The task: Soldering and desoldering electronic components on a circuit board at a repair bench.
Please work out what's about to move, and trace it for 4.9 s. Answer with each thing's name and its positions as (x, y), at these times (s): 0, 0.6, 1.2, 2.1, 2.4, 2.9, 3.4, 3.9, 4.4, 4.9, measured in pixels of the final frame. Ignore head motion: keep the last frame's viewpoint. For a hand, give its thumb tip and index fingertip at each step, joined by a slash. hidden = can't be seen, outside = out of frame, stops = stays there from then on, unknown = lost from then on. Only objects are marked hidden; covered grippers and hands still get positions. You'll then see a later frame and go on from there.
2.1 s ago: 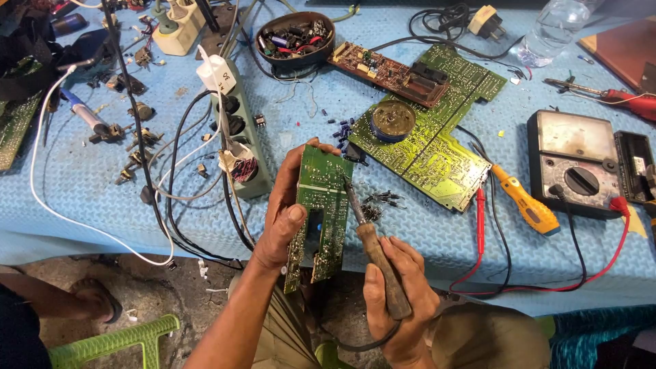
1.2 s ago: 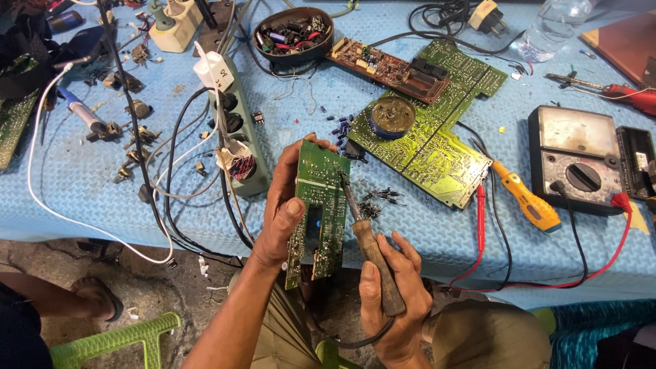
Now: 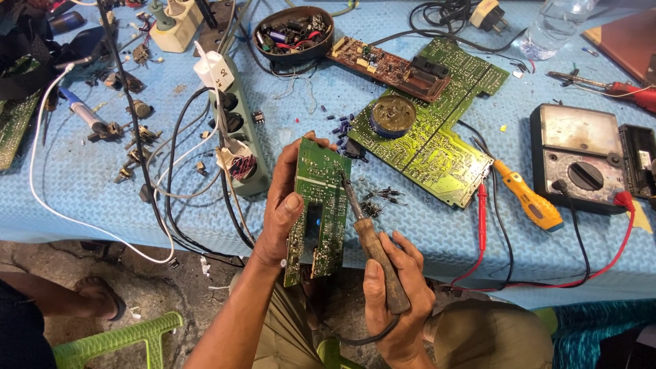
wooden-handled soldering iron: (373, 243) (374, 244) (375, 245) (396, 244) (452, 192) (416, 137) (425, 142) (431, 145) (420, 240) (390, 255)
left hand: (298, 194)/(311, 138) (298, 198)/(313, 139) (300, 201)/(313, 140) (297, 198)/(310, 141) (286, 194)/(305, 136) (281, 192)/(309, 135) (284, 188)/(311, 134) (285, 188)/(311, 134) (286, 182)/(303, 131) (286, 180)/(297, 124)
right hand: (372, 269)/(384, 239) (374, 270)/(386, 241) (375, 268)/(386, 241) (397, 268)/(411, 241) (444, 200)/(467, 183) (409, 139)/(416, 132) (412, 148)/(420, 132) (422, 147)/(429, 137) (422, 254)/(433, 232) (389, 271)/(399, 249)

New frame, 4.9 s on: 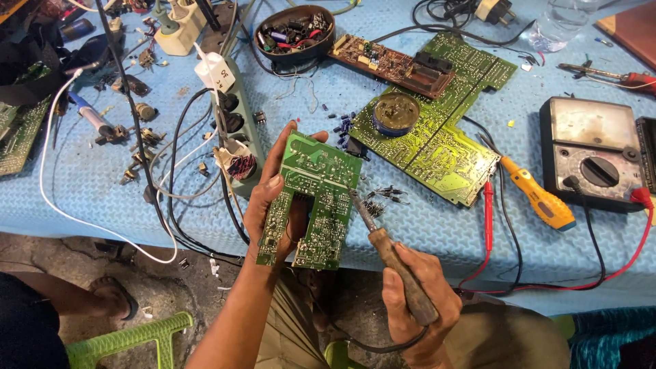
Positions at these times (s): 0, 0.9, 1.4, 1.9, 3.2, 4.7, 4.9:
wooden-handled soldering iron: (391, 256) (378, 254) (377, 256) (374, 259) (380, 259) stops
right hand: (390, 273)/(401, 250) (374, 271)/(384, 253) (372, 273)/(385, 256) (369, 276)/(382, 256) (376, 279)/(387, 256) (380, 278)/(393, 257) (381, 278)/(394, 257)

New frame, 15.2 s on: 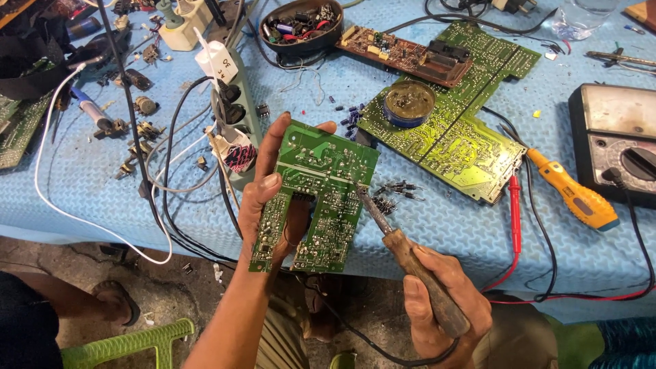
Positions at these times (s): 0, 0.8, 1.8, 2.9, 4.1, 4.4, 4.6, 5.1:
wooden-handled soldering iron: (410, 256) (405, 259) (414, 261) (410, 262) (413, 264) (412, 266) (406, 269) (414, 262)
right hand: (412, 284)/(420, 256) (404, 281)/(413, 259) (415, 290)/(424, 259) (408, 285)/(418, 258) (406, 291)/(418, 261) (403, 292)/(415, 267) (393, 296)/(410, 273) (414, 287)/(425, 258)

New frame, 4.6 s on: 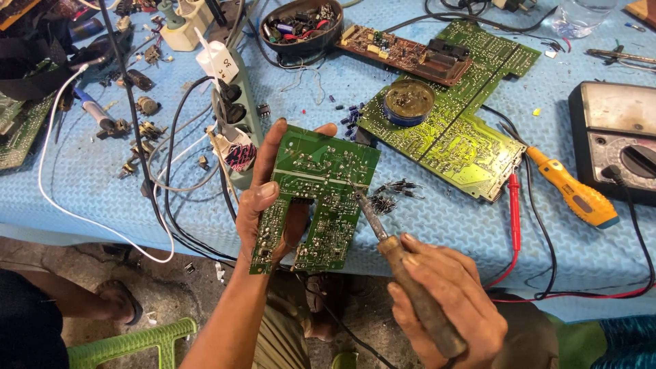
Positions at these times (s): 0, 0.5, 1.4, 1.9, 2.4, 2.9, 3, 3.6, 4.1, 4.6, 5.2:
wooden-handled soldering iron: (404, 268) (413, 260) stops
right hand: (391, 294)/(408, 271) (413, 285)/(424, 256) stops

